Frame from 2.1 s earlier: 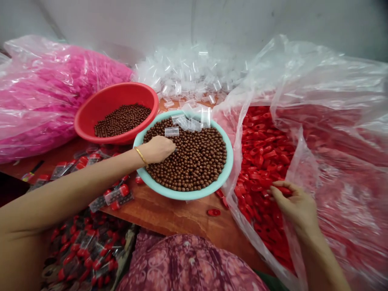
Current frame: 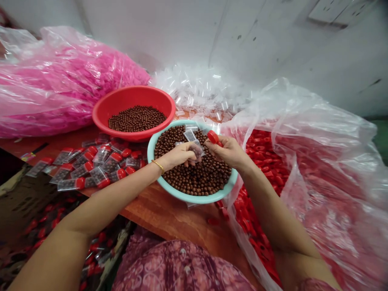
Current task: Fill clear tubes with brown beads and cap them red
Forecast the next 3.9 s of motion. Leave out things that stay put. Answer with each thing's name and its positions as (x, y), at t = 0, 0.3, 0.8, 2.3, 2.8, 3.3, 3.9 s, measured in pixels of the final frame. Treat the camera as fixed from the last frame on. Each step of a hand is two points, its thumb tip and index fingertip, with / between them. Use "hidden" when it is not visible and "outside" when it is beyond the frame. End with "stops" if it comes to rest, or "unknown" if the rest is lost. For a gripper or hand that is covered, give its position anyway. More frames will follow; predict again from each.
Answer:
clear plastic tube: (196, 150) (194, 150) (195, 151) (198, 163) hidden hidden hidden
red cap: (213, 137) (205, 144) (204, 145) (202, 161) hidden hidden hidden
left hand: (194, 159)/(200, 153) (193, 162)/(201, 155) (201, 160)/(204, 152) (196, 168)/(193, 165) unknown
right hand: (204, 144)/(209, 150) (197, 151)/(196, 151) (207, 147)/(199, 143) (215, 138)/(200, 125) (264, 177)/(263, 173) (264, 183)/(259, 177) (267, 181)/(266, 178)

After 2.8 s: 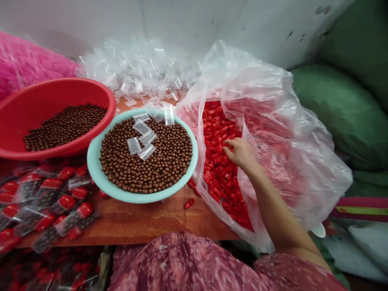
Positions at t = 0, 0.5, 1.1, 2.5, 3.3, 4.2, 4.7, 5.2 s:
clear plastic tube: (147, 151) (147, 151) (147, 151) (159, 148) (156, 147) (154, 146) (154, 152) (160, 156)
red cap: hidden hidden (228, 148) (230, 163) (172, 135) (157, 143) (158, 148) (163, 153)
right hand: (223, 147)/(222, 144) (224, 152)/(220, 148) (226, 150)/(225, 147) (223, 165)/(224, 162) (173, 141)/(165, 132) (165, 152)/(153, 135) (165, 154)/(153, 141) (168, 151)/(159, 148)

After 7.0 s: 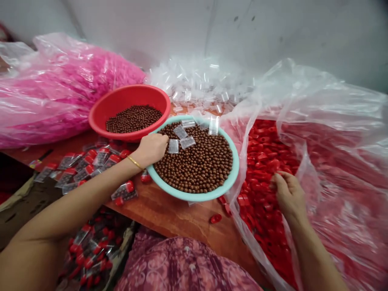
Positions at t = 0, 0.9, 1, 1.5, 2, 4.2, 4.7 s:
clear plastic tube: (173, 146) (195, 151) (197, 151) (201, 150) (200, 152) hidden hidden
red cap: hidden (267, 185) (277, 182) (250, 156) (210, 144) hidden hidden
left hand: (165, 142)/(164, 143) (194, 156)/(193, 158) (197, 154)/(196, 156) (207, 160)/(207, 153) (208, 159)/(208, 154) unknown

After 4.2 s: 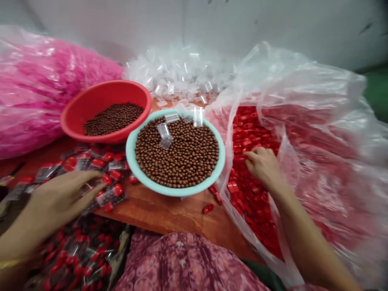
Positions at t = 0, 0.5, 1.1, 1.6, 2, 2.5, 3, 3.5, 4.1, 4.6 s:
clear plastic tube: (166, 141) hidden hidden hidden (181, 139) (176, 141) (178, 145) (177, 145) (172, 145) (175, 148)
red cap: hidden hidden hidden (261, 168) (254, 165) (219, 145) (188, 137) (187, 137) (177, 140) (180, 145)
right hand: (245, 157)/(242, 155) (250, 177)/(241, 175) (238, 178)/(245, 177) (258, 171)/(255, 164) (249, 165)/(250, 160) (209, 150)/(209, 144) (184, 143)/(182, 135) (182, 143)/(177, 132) (177, 145)/(172, 131) (180, 141)/(184, 139)

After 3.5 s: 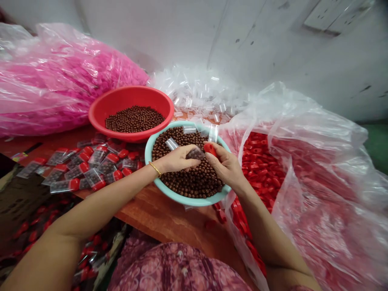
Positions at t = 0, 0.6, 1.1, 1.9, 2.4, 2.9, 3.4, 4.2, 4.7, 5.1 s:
clear plastic tube: (196, 155) (193, 154) (194, 158) (184, 162) hidden hidden hidden hidden hidden hidden
red cap: (209, 150) (199, 151) (200, 156) (197, 158) hidden hidden hidden hidden hidden hidden
clear plastic tube: (172, 145) (172, 145) (172, 145) (172, 145) (172, 145) (172, 145) (176, 145) (188, 149) (197, 151) (198, 149)
red cap: hidden hidden hidden hidden hidden hidden (270, 203) (265, 191) (257, 179) (246, 164)
left hand: (202, 163)/(200, 159) (203, 164)/(198, 160) (201, 168)/(197, 165) (199, 169)/(192, 166) unknown
right hand: (205, 154)/(200, 144) (200, 156)/(194, 141) (204, 152)/(204, 151) (227, 139)/(205, 128) (265, 170)/(264, 165) (260, 178)/(261, 175) (260, 199)/(260, 198) (261, 195)/(260, 189) unknown

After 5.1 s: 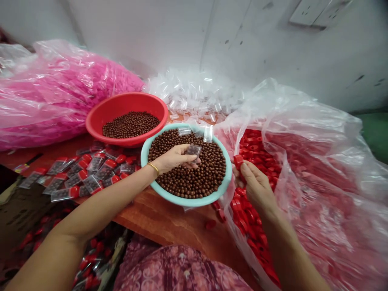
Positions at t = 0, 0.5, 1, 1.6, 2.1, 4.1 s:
red cap: (239, 162) (204, 150) (204, 144) (195, 148) (195, 153) hidden
left hand: (201, 158)/(198, 155) (198, 165)/(198, 164) (197, 158)/(196, 156) (194, 160)/(195, 155) (191, 164)/(186, 162) (159, 166)/(159, 154)
right hand: (240, 164)/(233, 168) (198, 159)/(196, 153) (203, 144)/(199, 150) (197, 149)/(188, 145) (195, 156)/(188, 144) (252, 164)/(247, 162)

